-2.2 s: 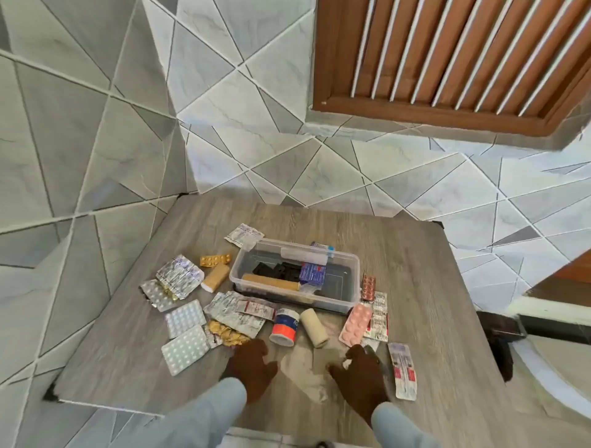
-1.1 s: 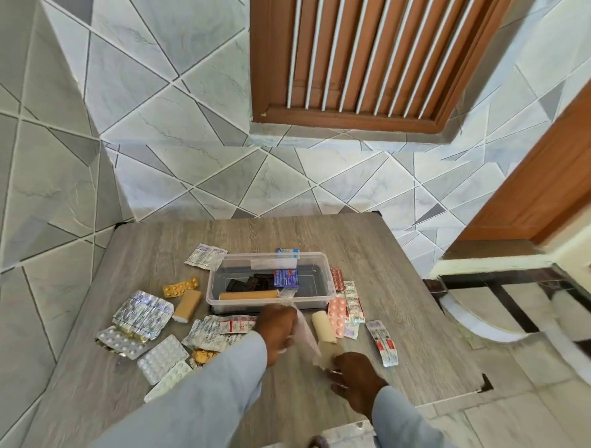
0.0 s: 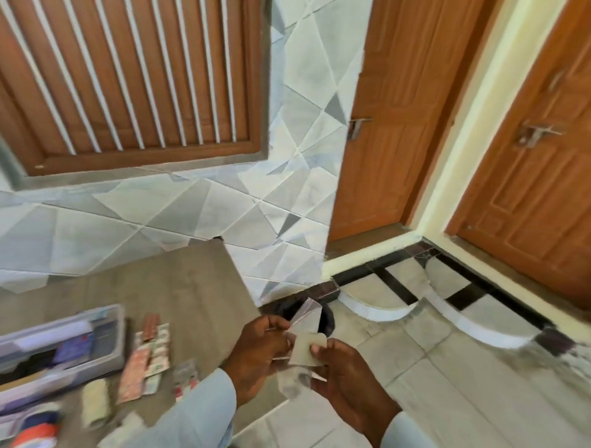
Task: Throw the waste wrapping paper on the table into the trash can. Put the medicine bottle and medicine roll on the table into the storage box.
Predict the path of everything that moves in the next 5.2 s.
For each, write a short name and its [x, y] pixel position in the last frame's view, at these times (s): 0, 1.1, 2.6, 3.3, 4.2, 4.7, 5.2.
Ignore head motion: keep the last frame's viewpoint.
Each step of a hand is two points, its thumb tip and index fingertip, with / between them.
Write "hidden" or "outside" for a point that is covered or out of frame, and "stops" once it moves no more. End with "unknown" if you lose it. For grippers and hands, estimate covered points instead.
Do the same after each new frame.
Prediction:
clear plastic wrapper: [301, 331] [341, 260] [299, 316] [304, 296] hidden hidden hidden
beige scrap of wrapping paper: [307, 349] [352, 255] [303, 323] [305, 301] hidden hidden hidden
left hand: [294, 343]/[292, 331] [349, 264]/[346, 263] [298, 323]/[299, 321] [295, 292]/[293, 289] [176, 386]/[169, 368] outside outside
right hand: [309, 353]/[299, 345] [353, 259]/[348, 261] [308, 326]/[308, 324] [305, 291]/[300, 288] [234, 287]/[211, 267] [118, 375]/[94, 356] [21, 403]/[14, 381]

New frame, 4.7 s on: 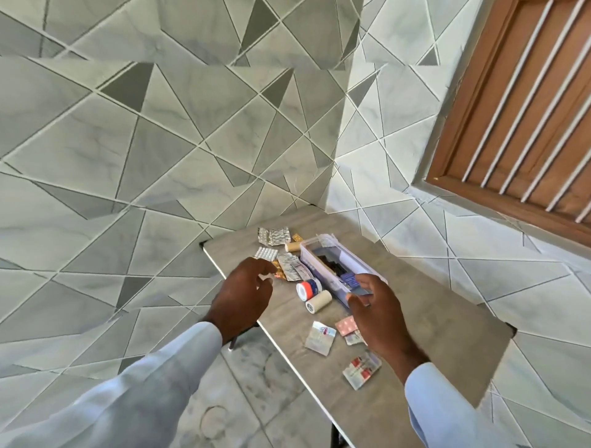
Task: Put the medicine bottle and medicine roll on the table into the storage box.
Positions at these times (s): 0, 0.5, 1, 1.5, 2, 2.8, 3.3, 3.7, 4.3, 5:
white medicine bottle with red and blue label: [308, 289] [308, 289] [308, 289] [307, 285] [315, 248] [329, 244] [325, 245] [325, 246] stops
short tan bandage roll: [293, 247] [293, 247] [293, 247] [293, 247] [300, 245] [328, 237] [323, 241] hidden hidden hidden
cream bandage roll: [319, 301] [319, 301] [319, 301] [319, 301] [319, 301] [319, 301] [319, 301] [317, 300] [338, 260] [335, 259]
left hand: [269, 279]/[277, 270] [279, 245]/[287, 238] [282, 243]/[290, 238] [292, 242]/[301, 239] [297, 241]/[299, 237] [325, 234]/[331, 230] [320, 235]/[329, 234] [319, 247]/[330, 251] [322, 242]/[332, 242] [317, 232]/[320, 235]
right hand: [349, 295]/[353, 276] [319, 270]/[327, 260] [297, 271]/[317, 268] [297, 279]/[317, 272] [304, 244]/[327, 240] [326, 247]/[339, 236] [334, 248]/[344, 243] [314, 290]/[324, 296] [329, 247]/[341, 256] [327, 253]/[337, 259]

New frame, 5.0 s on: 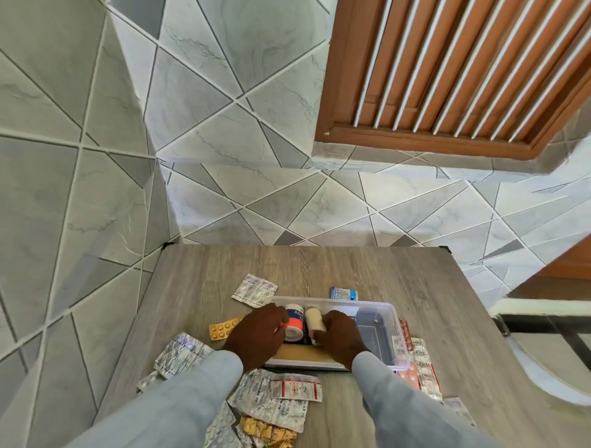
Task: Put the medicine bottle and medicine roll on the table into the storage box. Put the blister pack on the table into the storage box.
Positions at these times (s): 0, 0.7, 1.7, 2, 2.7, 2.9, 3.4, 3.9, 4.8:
small white medicine packet: outside outside [431, 439] [378, 367] [357, 330] [359, 332] [380, 332] hidden hidden
long white strip pack with red marks: [457, 409] hidden [453, 407] [405, 349] [368, 338] stops
pink blister pack: [408, 374] [408, 374] [408, 374] [408, 374] [408, 374] [408, 374] [408, 374] [410, 384] [392, 321]
white printed foil blister pack: [425, 368] [425, 368] [425, 368] [425, 368] [425, 368] [425, 368] [425, 368] [415, 356] [401, 298]
small pale blister pack: [426, 409] [426, 409] [426, 409] [426, 409] [426, 409] [426, 409] [426, 409] [408, 423] [373, 355]
left hand: [284, 324]/[288, 321] [330, 361]/[334, 358] [412, 422]/[411, 402] [359, 355]/[363, 349] [352, 338]/[343, 321] [353, 346]/[341, 329] [370, 325]/[370, 320] [413, 335]/[406, 341] [378, 323]/[387, 319]
right hand: [309, 333]/[322, 324] [400, 354]/[394, 352] [479, 415]/[474, 421] [431, 355]/[422, 356] [405, 324]/[394, 316] [426, 339]/[424, 334] [413, 371]/[429, 345] [412, 372]/[417, 350] [399, 313]/[389, 300]

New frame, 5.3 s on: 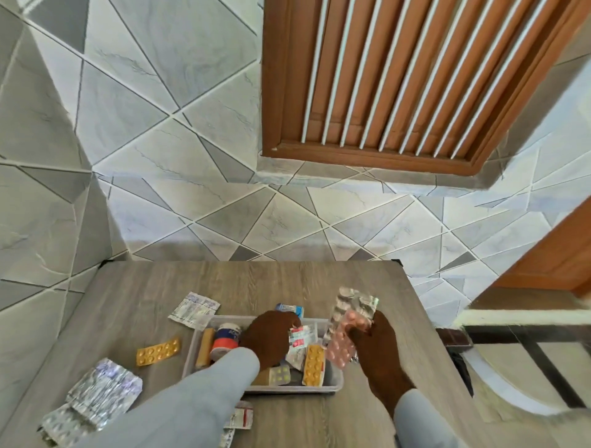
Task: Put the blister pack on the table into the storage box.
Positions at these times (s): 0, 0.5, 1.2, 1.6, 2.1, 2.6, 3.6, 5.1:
pink blister pack: [346, 338] [330, 346] [335, 323] [294, 345] stops
white printed foil blister pack: [354, 309] [320, 319] [294, 341] [297, 364] stops
small blue blister pack: [290, 309] [290, 309] [290, 309] [290, 309] [290, 309] [296, 310] [313, 333] [311, 348]
left hand: [284, 342]/[299, 325] [284, 335]/[290, 330] [273, 337]/[270, 326] [267, 326]/[268, 321] [282, 299]/[278, 292] [291, 311]/[293, 294] [303, 343]/[310, 331] outside/[126, 431]
right hand: [349, 324]/[348, 313] [331, 334]/[329, 323] [339, 307]/[331, 304] [302, 336]/[293, 323] [331, 333]/[342, 324] [332, 338]/[341, 325] [313, 333]/[316, 327] outside/[205, 414]

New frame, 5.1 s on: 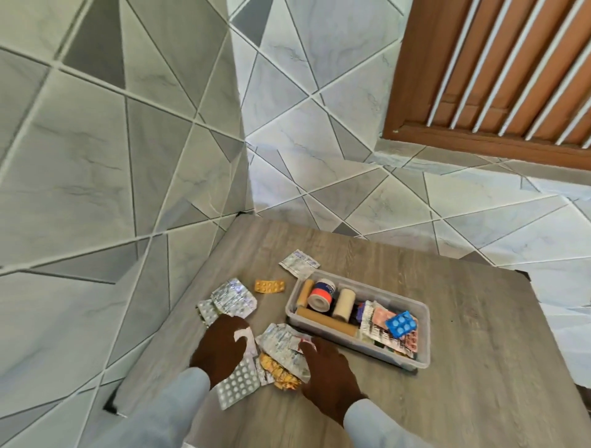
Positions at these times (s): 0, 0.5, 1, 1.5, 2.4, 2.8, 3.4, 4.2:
silver blister pack with red stripe: [284, 349] [301, 328] [319, 305] [332, 297] [338, 295] stops
narrow white-pill blister pack with red label: [297, 343] [323, 330] [349, 316] [378, 301] [317, 288] [318, 291] [320, 295] [320, 295]
large crumpled gold foil pack: [278, 371] [278, 371] [278, 371] [278, 371] [278, 371] [278, 371] [271, 378] [326, 317]
left hand: [244, 339]/[250, 323] [266, 313]/[271, 304] [302, 294]/[304, 291] [316, 289]/[305, 267] [306, 281]/[308, 269] [271, 279]/[278, 270] [244, 369]/[257, 326] [308, 299]/[307, 291]
right hand: [301, 382]/[300, 338] [315, 355]/[305, 335] [345, 310]/[339, 297] [382, 301]/[385, 292] [316, 297]/[319, 283] [305, 290]/[311, 276] [266, 376]/[294, 336] [323, 310]/[334, 296]

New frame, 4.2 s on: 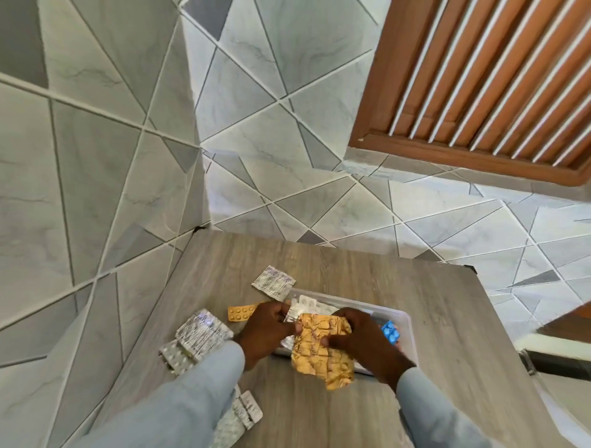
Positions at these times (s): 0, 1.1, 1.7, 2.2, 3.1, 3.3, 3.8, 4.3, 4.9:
large crumpled gold foil pack: [322, 348] [352, 334] [358, 338] [358, 338] [408, 333] [440, 344] stops
large silver foil pack with purple print: [203, 334] [203, 334] [200, 337] [209, 326] [436, 316] [446, 318] [423, 318] [390, 335] [382, 339]
silver blister pack with round white pills: [177, 357] [177, 357] [180, 364] [174, 340] hidden hidden [357, 323] [367, 326] [359, 330]
left hand: [300, 330]/[297, 321] [288, 306]/[289, 298] [180, 358]/[149, 347] [176, 339]/[181, 335] [371, 311]/[375, 305] [390, 329]/[395, 329] [370, 324]/[363, 322] [379, 350]/[372, 321] [357, 351]/[361, 324]
right hand: [319, 342]/[326, 323] [346, 313]/[349, 299] [208, 362]/[225, 327] [208, 346]/[204, 340] [433, 336]/[427, 322] [445, 337]/[441, 324] [426, 335]/[423, 324] [397, 343]/[409, 333] [386, 352]/[385, 328]

